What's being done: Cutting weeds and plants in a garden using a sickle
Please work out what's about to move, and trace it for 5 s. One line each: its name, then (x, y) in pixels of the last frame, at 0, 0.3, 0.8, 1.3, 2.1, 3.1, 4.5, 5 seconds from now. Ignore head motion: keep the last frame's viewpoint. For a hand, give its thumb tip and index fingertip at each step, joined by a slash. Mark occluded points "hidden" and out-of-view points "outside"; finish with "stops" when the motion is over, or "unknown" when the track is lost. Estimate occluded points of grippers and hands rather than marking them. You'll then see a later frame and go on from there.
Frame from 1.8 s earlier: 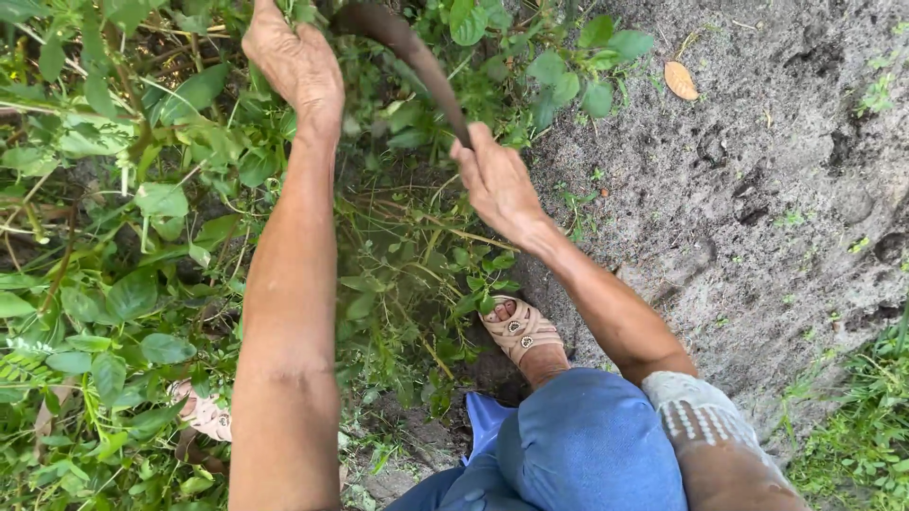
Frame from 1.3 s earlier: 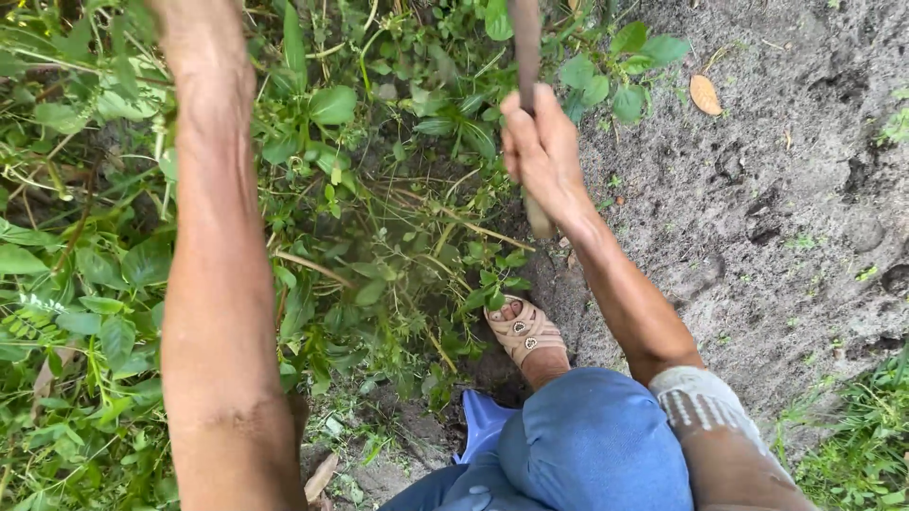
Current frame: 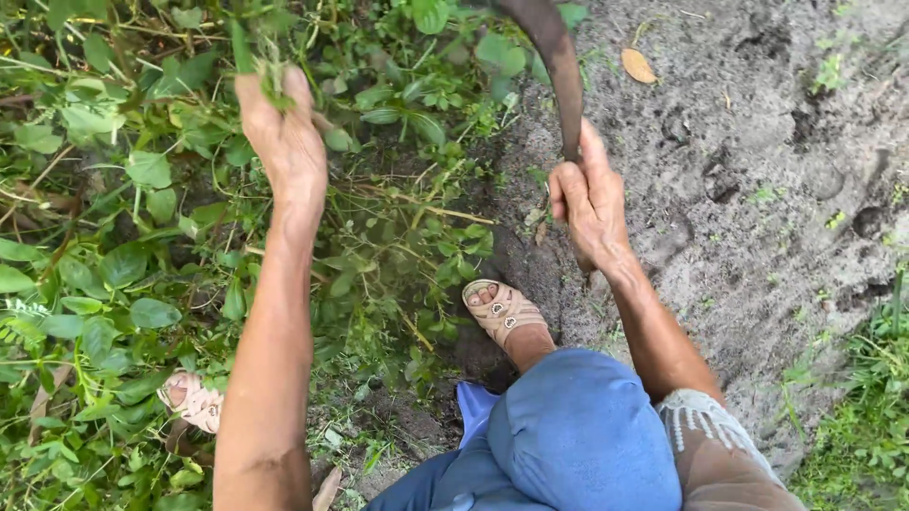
curved sickle with wooden handle: (570, 114) (615, 203) (542, 209) (596, 234) (554, 208) (394, 149) (359, 149) (459, 143)
bunch of leafy green weeds: (270, 78) (430, 147) (502, 157) (448, 167) (380, 193) (264, 119) (258, 126) (128, 175)
left hand: (291, 75)/(287, 72) (443, 136)/(446, 132) (508, 176)/(496, 151) (452, 175)/(453, 162) (394, 220)/(397, 195) (315, 140)/(266, 112) (271, 170)/(260, 140) (165, 171)/(153, 159)
right hand: (564, 165)/(574, 111) (605, 233)/(594, 221) (550, 244)/(538, 239) (607, 270)/(593, 266) (579, 231)/(566, 230) (420, 181)/(406, 184) (393, 180)/(390, 179) (478, 177)/(470, 182)

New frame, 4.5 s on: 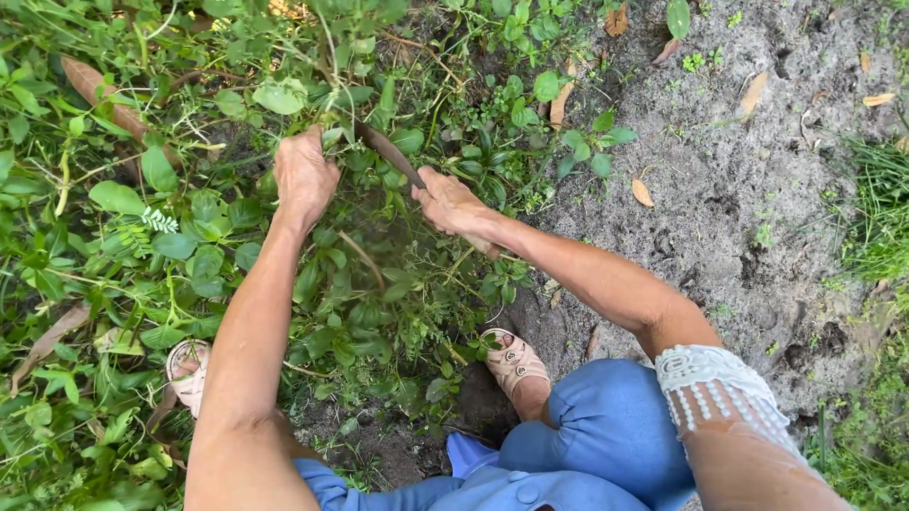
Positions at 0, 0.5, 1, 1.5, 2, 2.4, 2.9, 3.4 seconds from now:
curved sickle with wooden handle: (408, 172) (489, 183) (444, 175) (409, 161) (514, 241) (419, 120) (385, 166) (381, 180)
bunch of leafy green weeds: (332, 133) (241, 115) (349, 135) (372, 132) (309, 131) (282, 152) (282, 92) (309, 115)
left hand: (325, 167)/(327, 144) (268, 125)/(267, 112) (390, 152)/(364, 125) (363, 151)/(369, 122) (325, 123)/(326, 131) (306, 161)/(263, 138) (324, 119)/(304, 116) (316, 144)/(309, 140)
right hand: (424, 201)/(419, 201) (494, 210)/(486, 212) (444, 193)/(440, 197) (419, 182)/(413, 187) (529, 256)/(531, 264) (419, 147)/(414, 152) (404, 202)/(398, 206) (404, 210)/(397, 213)

